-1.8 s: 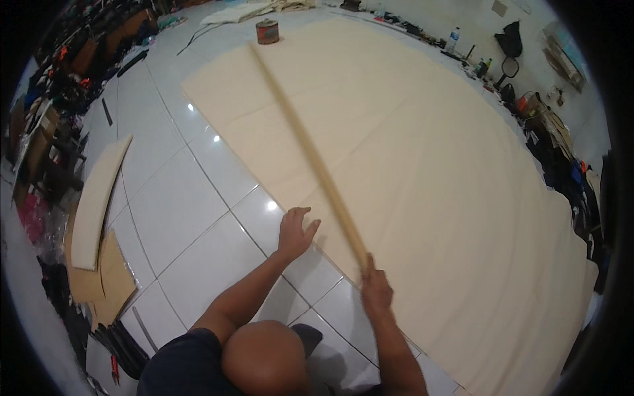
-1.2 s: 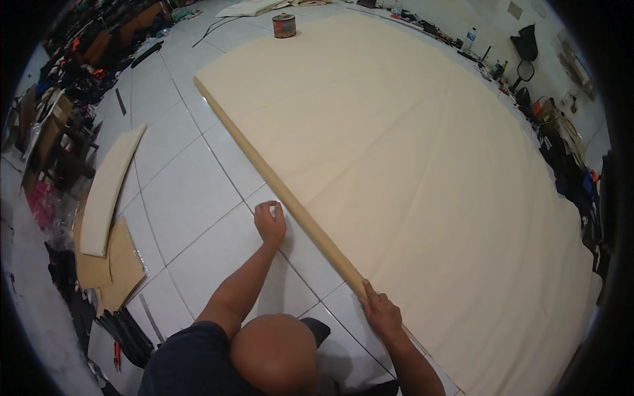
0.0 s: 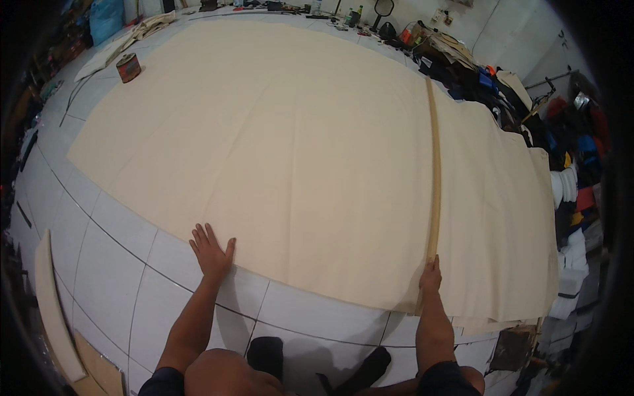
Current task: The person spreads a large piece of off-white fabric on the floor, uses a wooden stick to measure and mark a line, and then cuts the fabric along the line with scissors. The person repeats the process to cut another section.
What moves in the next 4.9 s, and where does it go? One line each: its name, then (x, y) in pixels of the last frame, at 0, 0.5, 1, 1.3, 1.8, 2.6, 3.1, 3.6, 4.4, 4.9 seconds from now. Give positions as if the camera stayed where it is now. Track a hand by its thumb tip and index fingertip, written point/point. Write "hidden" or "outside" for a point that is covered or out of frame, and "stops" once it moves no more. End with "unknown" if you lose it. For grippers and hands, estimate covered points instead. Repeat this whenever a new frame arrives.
long wooden stick: (436, 193) (335, 144) (339, 140) (417, 174) (391, 174) (413, 211) (391, 192) (243, 164) (359, 154) (427, 184)
left hand: (231, 240)/(205, 224) (225, 211)/(200, 197) (229, 216)/(204, 201) (228, 215)/(203, 200) (231, 232)/(203, 219) (230, 233)/(203, 219) (220, 225)/(199, 212) (218, 209)/(196, 197) unknown
right hand: (431, 259)/(438, 254) (363, 213)/(370, 195) (350, 176)/(357, 161) (415, 248)/(425, 235) (393, 258)/(403, 242) (404, 300)/(416, 287) (382, 283)/(394, 268) (289, 235)/(297, 212) (356, 170)/(360, 156) (421, 206)/(431, 193)

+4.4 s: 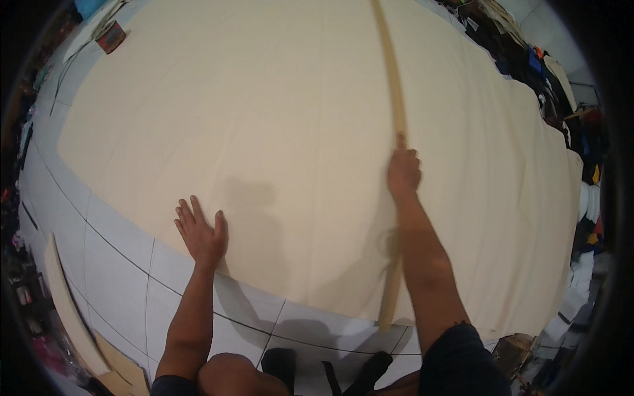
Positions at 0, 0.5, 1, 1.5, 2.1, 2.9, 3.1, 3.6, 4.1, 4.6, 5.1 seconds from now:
long wooden stick: (400, 134) (470, 177) (337, 116) (325, 77) (277, 31) (285, 7) outside (272, 7) (287, 35) (430, 122) (456, 153)
right hand: (395, 154)/(401, 136) (460, 203)/(473, 190) (370, 174)/(375, 148) (354, 99)/(356, 83) (300, 33)/(294, 22) (306, 7)/outside outside (282, 6)/outside (301, 34)/(296, 22) (437, 176)/(446, 160) (448, 190)/(462, 177)

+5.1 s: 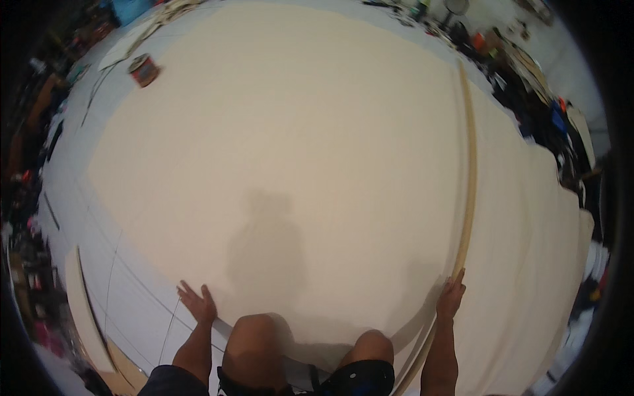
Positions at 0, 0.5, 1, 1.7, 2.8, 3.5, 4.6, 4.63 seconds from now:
long wooden stick: (466, 238) (250, 190) (200, 223) (170, 249) (216, 314) (165, 312) (159, 337) (157, 338)
left hand: (202, 289)/(180, 284) (204, 306)/(188, 301) (210, 309)/(195, 303) (206, 307)/(188, 301) (188, 316)/(175, 309) (177, 310)/(159, 303) (227, 359)/(202, 351) (225, 360)/(200, 352)
right hand: (449, 277)/(464, 266) (301, 258)/(302, 235) (245, 268)/(241, 245) (199, 284)/(194, 262) (432, 334)/(439, 321) (373, 350)/(385, 332) (382, 349)/(396, 333) (381, 350)/(395, 333)

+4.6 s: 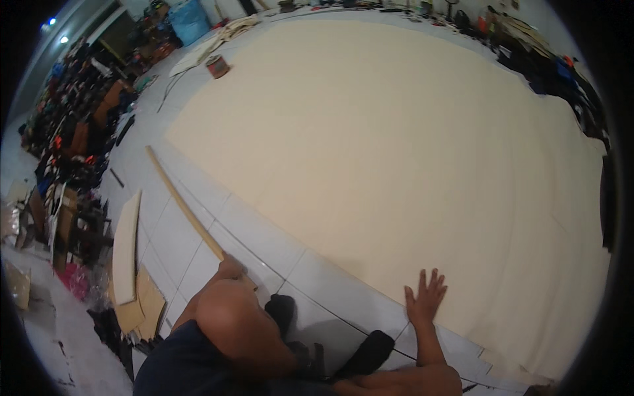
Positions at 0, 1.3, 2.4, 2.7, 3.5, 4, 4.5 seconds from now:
black scissors: hidden hidden (415, 381) (390, 349) (400, 330) (402, 326) (401, 332)
left hand: (252, 281)/(232, 271) (250, 207)/(249, 213) (402, 306)/(418, 291) (405, 308)/(415, 300) (409, 308)/(415, 304) (409, 308)/(413, 304) (409, 307)/(411, 306)
right hand: (408, 289)/(425, 272) (434, 348)/(447, 341) (390, 386)/(396, 386) (375, 369)/(374, 371) (385, 342)/(380, 350) (385, 339)/(382, 348) (386, 340)/(380, 345)

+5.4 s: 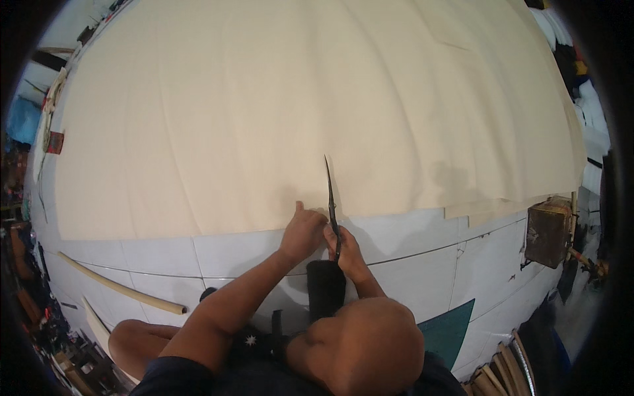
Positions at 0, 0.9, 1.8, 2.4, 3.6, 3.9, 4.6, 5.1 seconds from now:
black scissors: (332, 209) (327, 188) (319, 145) (316, 124) (313, 103) (309, 100) (304, 61) (303, 46)
left hand: (321, 229)/(325, 221) (315, 251)/(317, 225) (315, 252)/(319, 220) (315, 253)/(320, 221) (332, 254)/(333, 220) (332, 253)/(332, 221) (329, 251)/(332, 223) (333, 255)/(335, 222)
right hand: (327, 230)/(332, 242) (319, 207)/(328, 223) (311, 159)/(319, 182) (306, 135)/(316, 159) (304, 112)/(312, 132) (302, 108)/(309, 129) (296, 68)/(303, 89) (293, 51)/(301, 71)

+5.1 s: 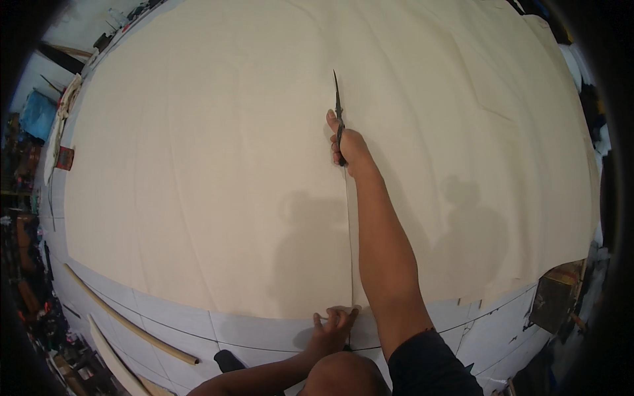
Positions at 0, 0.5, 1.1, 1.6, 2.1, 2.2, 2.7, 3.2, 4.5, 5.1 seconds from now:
black scissors: (339, 114) (336, 97) (338, 84) (332, 84) (334, 88) (331, 92) (330, 87) (327, 65) (320, 27) (319, 14)
left hand: (349, 336)/(354, 309) (348, 331)/(353, 308) (351, 336)/(354, 310) (339, 148)/(312, 117) (341, 154)/(313, 127) (338, 157)/(310, 131) (337, 171)/(309, 147) stops
right hand: (328, 120)/(335, 144) (325, 99)/(332, 122) (324, 85)/(332, 104) (323, 85)/(328, 105) (326, 98)/(332, 120) (323, 104)/(330, 125) (323, 99)/(328, 114) (318, 72)/(324, 89) (312, 30)/(318, 47) (310, 15)/(318, 30)

